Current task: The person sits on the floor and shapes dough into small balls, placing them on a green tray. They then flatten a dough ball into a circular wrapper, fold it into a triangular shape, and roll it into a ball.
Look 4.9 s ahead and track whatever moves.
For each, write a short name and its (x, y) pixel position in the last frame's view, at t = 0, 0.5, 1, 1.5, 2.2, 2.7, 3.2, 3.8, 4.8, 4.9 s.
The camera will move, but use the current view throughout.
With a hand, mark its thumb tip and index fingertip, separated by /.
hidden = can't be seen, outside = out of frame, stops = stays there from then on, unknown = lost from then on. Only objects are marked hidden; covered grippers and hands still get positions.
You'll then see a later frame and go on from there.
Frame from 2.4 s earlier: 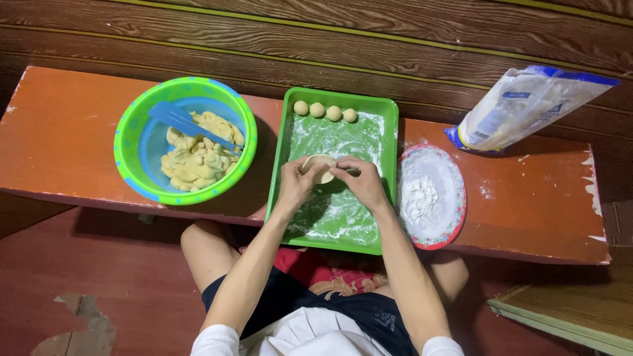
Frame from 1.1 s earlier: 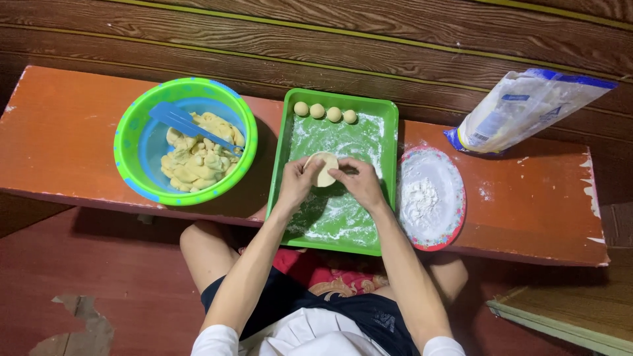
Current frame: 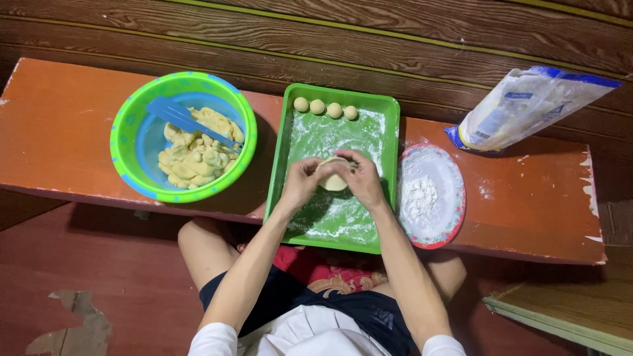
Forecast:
right hand: (330, 166)/(332, 159) (334, 165)/(340, 157) (335, 164)/(338, 157) (331, 166)/(336, 161) (338, 164)/(340, 159) (335, 165)/(344, 147) (332, 166)/(340, 151) (336, 163)/(341, 158) (336, 162)/(340, 157) (330, 166)/(335, 159)

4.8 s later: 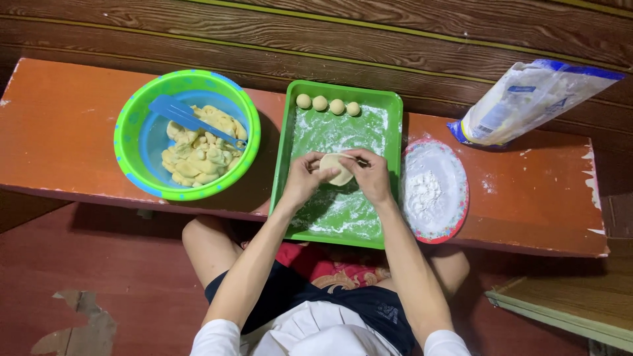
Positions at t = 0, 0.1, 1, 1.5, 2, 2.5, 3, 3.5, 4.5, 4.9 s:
left hand: (338, 168)/(332, 157) (337, 168)/(331, 159) (333, 167)/(336, 161) (327, 156)/(331, 163) (335, 160)/(335, 162) (337, 168)/(333, 156) (337, 163)/(335, 161) (319, 153)/(328, 158) (336, 166)/(335, 159) (332, 156)/(334, 154)
right hand: (339, 158)/(343, 153) (333, 161)/(338, 154) (338, 161)/(344, 154) (338, 163)/(343, 159) (339, 161)/(342, 156) (342, 159)/(344, 153) (343, 159)/(352, 142) (333, 168)/(337, 158) (338, 162)/(342, 155) (337, 165)/(341, 154)

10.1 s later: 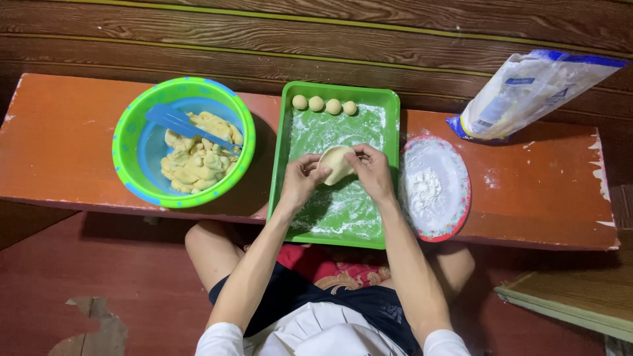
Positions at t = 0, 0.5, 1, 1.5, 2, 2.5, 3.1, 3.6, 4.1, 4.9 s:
pale yellow dough piece: (336, 164) (330, 171) (335, 168) (335, 171) (339, 180) (327, 177) (328, 173) (325, 191) stops
left hand: (331, 166)/(327, 158) (328, 165)/(326, 158) (330, 162)/(328, 157) (334, 166)/(330, 159) (291, 149)/(334, 151) (277, 164)/(333, 145) (282, 166)/(337, 150) (277, 167)/(332, 146) (278, 169)/(331, 146) (274, 179)/(318, 144)
right hand: (343, 161)/(344, 156) (337, 168)/(341, 155) (339, 167)/(345, 154) (338, 163)/(339, 154) (338, 162)/(331, 158) (335, 207)/(331, 193) (335, 197)/(335, 189) (324, 215)/(325, 209) (315, 233)/(316, 207) (335, 218)/(349, 183)

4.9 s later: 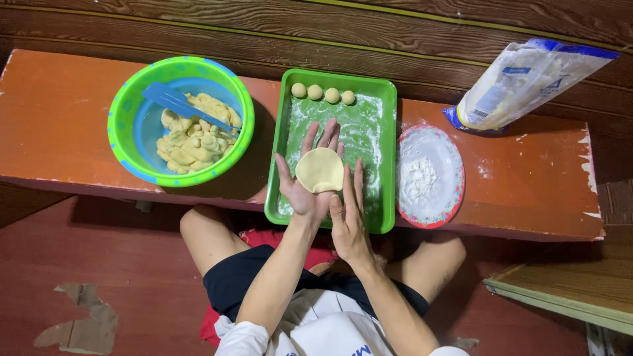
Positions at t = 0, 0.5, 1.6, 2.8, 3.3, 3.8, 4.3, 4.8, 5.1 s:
pale yellow dough piece: (319, 170) (320, 174) (333, 197) (321, 182) (317, 177) (315, 174) (316, 177) (317, 182) (328, 183)
left hand: (270, 155)/(315, 122) (274, 149)/(326, 123) (300, 150)/(371, 164) (272, 168)/(336, 133) (256, 163)/(320, 123) (250, 164)/(311, 121) (247, 161)/(308, 119) (257, 148)/(323, 125) (268, 149)/(335, 126)
right hand: (331, 196)/(346, 163) (331, 194)/(342, 156) (339, 185)/(333, 148) (304, 184)/(328, 191) (309, 172)/(321, 173) (300, 196)/(315, 187) (309, 182)/(327, 171) (328, 202)/(324, 191) (325, 192)/(340, 169)

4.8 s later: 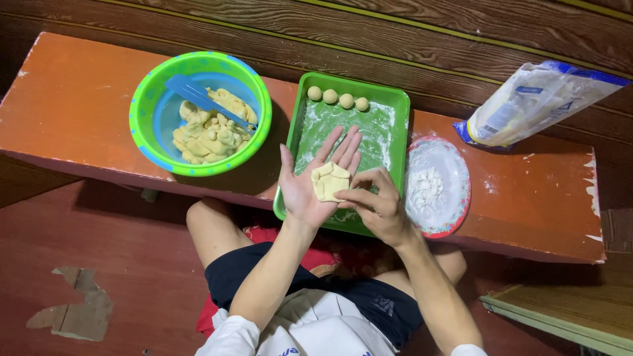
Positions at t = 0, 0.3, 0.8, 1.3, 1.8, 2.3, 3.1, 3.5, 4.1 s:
pale yellow dough piece: (330, 182) (340, 184) (346, 183) (340, 181) (343, 197) (336, 199) (340, 181) (336, 178) (329, 178)
left hand: (275, 145)/(341, 128) (286, 147)/(352, 130) (295, 154)/(349, 125) (297, 150)/(347, 127) (310, 147)/(370, 147) (299, 147)/(358, 138) (285, 149)/(340, 115) (286, 156)/(341, 119) (275, 163)/(322, 123)
right hand: (339, 203)/(337, 192) (337, 193)/(353, 172) (357, 182)/(371, 162) (345, 195)/(344, 175) (348, 187)/(346, 174) (327, 230)/(326, 184) (339, 186)/(355, 178) (328, 180)/(347, 187) (326, 174)/(339, 174)

